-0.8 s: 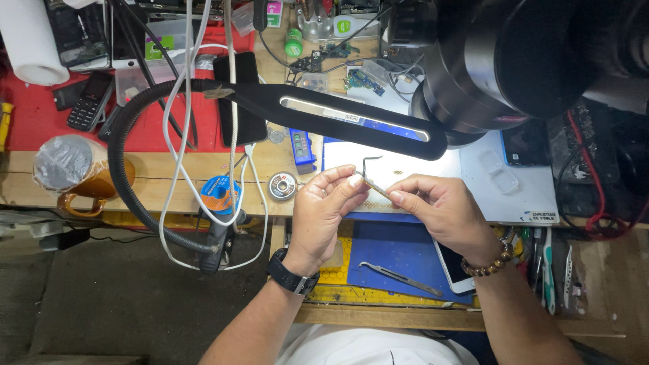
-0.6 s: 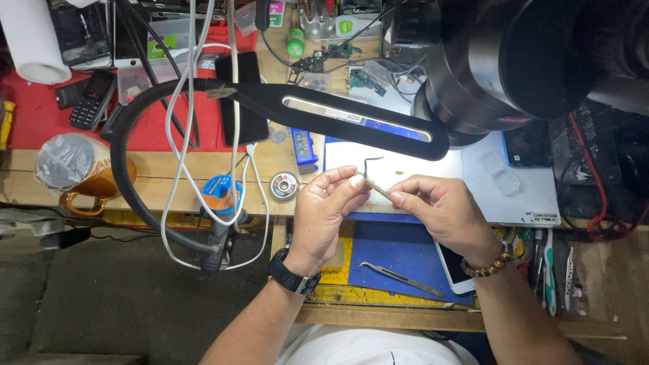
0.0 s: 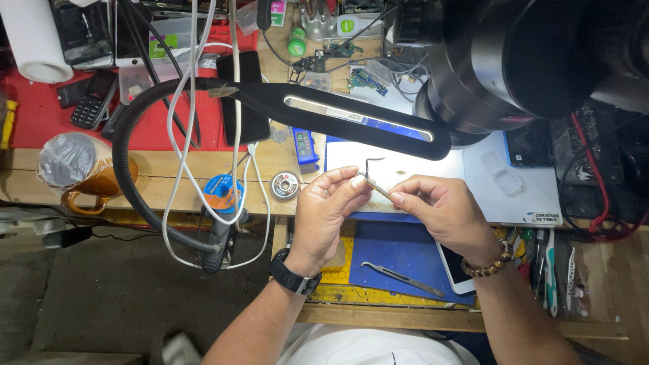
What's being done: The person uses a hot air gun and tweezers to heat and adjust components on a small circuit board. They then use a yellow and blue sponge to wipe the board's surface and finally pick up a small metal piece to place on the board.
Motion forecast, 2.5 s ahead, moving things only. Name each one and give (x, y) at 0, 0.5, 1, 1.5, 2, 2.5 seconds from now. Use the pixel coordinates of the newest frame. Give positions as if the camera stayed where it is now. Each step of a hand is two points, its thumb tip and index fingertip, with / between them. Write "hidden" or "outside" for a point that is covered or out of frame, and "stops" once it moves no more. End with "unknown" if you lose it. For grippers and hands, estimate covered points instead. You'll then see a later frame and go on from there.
left hand: (357, 182)/(359, 171) (357, 182)/(358, 170) (370, 194)/(361, 169) stops

